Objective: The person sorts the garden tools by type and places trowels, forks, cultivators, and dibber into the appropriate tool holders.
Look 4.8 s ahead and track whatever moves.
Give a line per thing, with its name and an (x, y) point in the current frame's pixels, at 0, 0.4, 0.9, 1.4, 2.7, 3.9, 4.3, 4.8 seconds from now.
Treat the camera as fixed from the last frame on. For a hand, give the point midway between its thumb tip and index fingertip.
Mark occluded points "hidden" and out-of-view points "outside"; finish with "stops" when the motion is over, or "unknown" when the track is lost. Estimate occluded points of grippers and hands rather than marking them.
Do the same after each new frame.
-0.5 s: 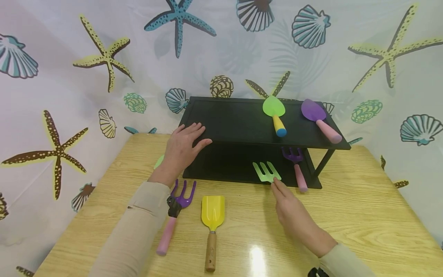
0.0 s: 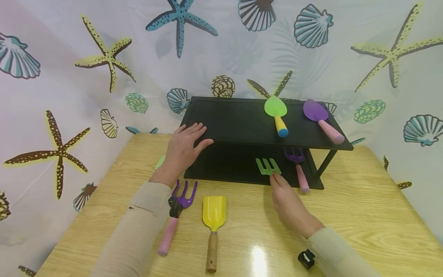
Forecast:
green hand fork with wooden handle: (271, 172) (269, 168) (265, 163) stops
right hand: (272, 181) (268, 177) (264, 174) (261, 172) (270, 179) (282, 185) (301, 188) (333, 172)

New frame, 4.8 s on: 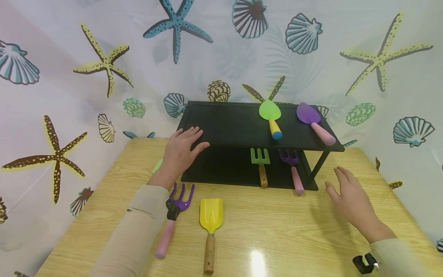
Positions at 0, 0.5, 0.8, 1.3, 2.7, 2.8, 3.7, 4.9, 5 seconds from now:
right hand: (326, 172) (332, 147) (323, 141) (321, 138) unknown

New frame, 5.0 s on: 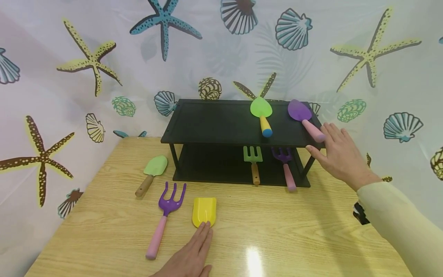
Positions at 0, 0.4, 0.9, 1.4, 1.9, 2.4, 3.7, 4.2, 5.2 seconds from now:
yellow scoop with wooden handle: (204, 221) (204, 220) (208, 219) (207, 215) (207, 193) (207, 175) (219, 122) (222, 115) (225, 112)
left hand: (215, 242) (208, 240) (208, 238) (203, 225) (197, 207) (199, 191) (216, 140) (222, 130) (225, 128)

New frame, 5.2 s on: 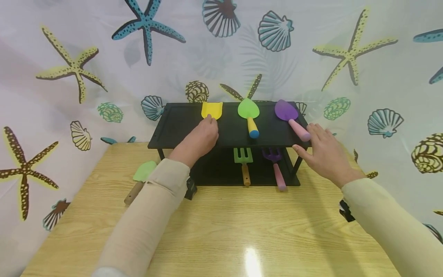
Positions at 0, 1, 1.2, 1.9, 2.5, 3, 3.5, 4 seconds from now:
left hand: (213, 130) (217, 119) (211, 119) (193, 127) (176, 153) (168, 176) (165, 198) (166, 217)

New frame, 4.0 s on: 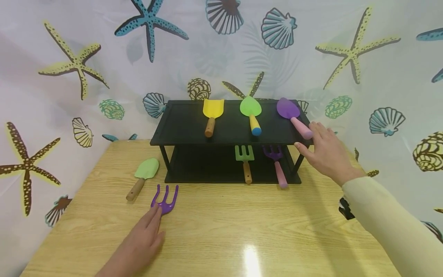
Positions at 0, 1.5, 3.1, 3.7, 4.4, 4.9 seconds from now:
purple hand fork with pink handle: (163, 210) (162, 209) hidden (205, 175) (210, 170) (211, 165)

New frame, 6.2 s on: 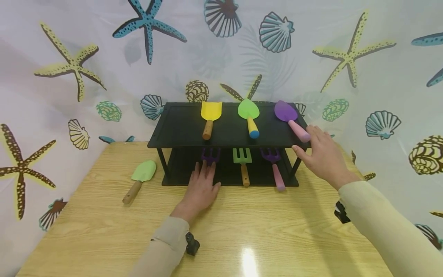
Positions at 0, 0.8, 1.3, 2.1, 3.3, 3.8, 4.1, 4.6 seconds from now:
pale green trowel with wooden handle: (141, 178) (141, 178) (141, 178) (141, 178) (141, 176) (140, 175) (137, 173) (131, 163)
left hand: (219, 171) (199, 184) (177, 187) (148, 185) (149, 184) (145, 186) (143, 182) (139, 171)

